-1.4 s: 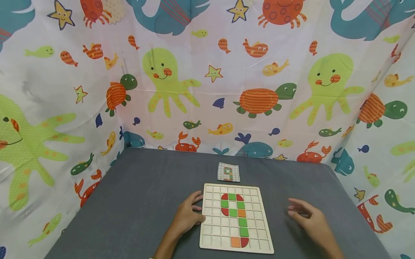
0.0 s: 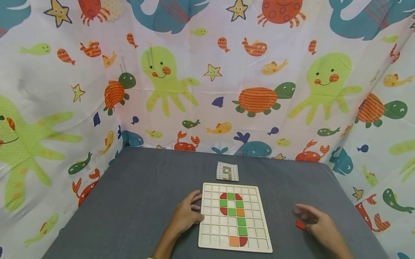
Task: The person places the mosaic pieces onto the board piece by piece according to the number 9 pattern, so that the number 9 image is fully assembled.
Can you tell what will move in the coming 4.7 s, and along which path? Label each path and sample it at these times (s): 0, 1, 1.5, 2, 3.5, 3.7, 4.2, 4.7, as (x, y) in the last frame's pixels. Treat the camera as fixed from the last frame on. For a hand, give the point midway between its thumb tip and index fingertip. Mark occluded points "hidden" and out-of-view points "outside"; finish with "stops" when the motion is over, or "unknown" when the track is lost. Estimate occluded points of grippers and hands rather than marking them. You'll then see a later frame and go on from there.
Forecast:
red quarter-circle mosaic piece: (300, 224) (293, 221) (288, 219) (276, 217) (242, 227) (239, 229) (230, 235) (225, 239)
right hand: (300, 215) (292, 216) (287, 214) (275, 211) (241, 220) (236, 222) (226, 228) (221, 232)

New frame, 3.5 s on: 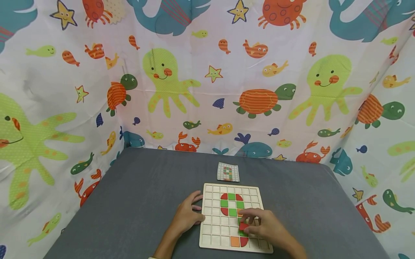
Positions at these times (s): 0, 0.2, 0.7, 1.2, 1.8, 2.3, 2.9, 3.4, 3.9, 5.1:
red quarter-circle mosaic piece: (243, 227) (239, 229) (230, 234) (225, 239) (226, 242) (225, 241) (225, 240) (225, 241) (224, 242) hidden
right hand: (241, 220) (236, 222) (227, 228) (222, 232) stops

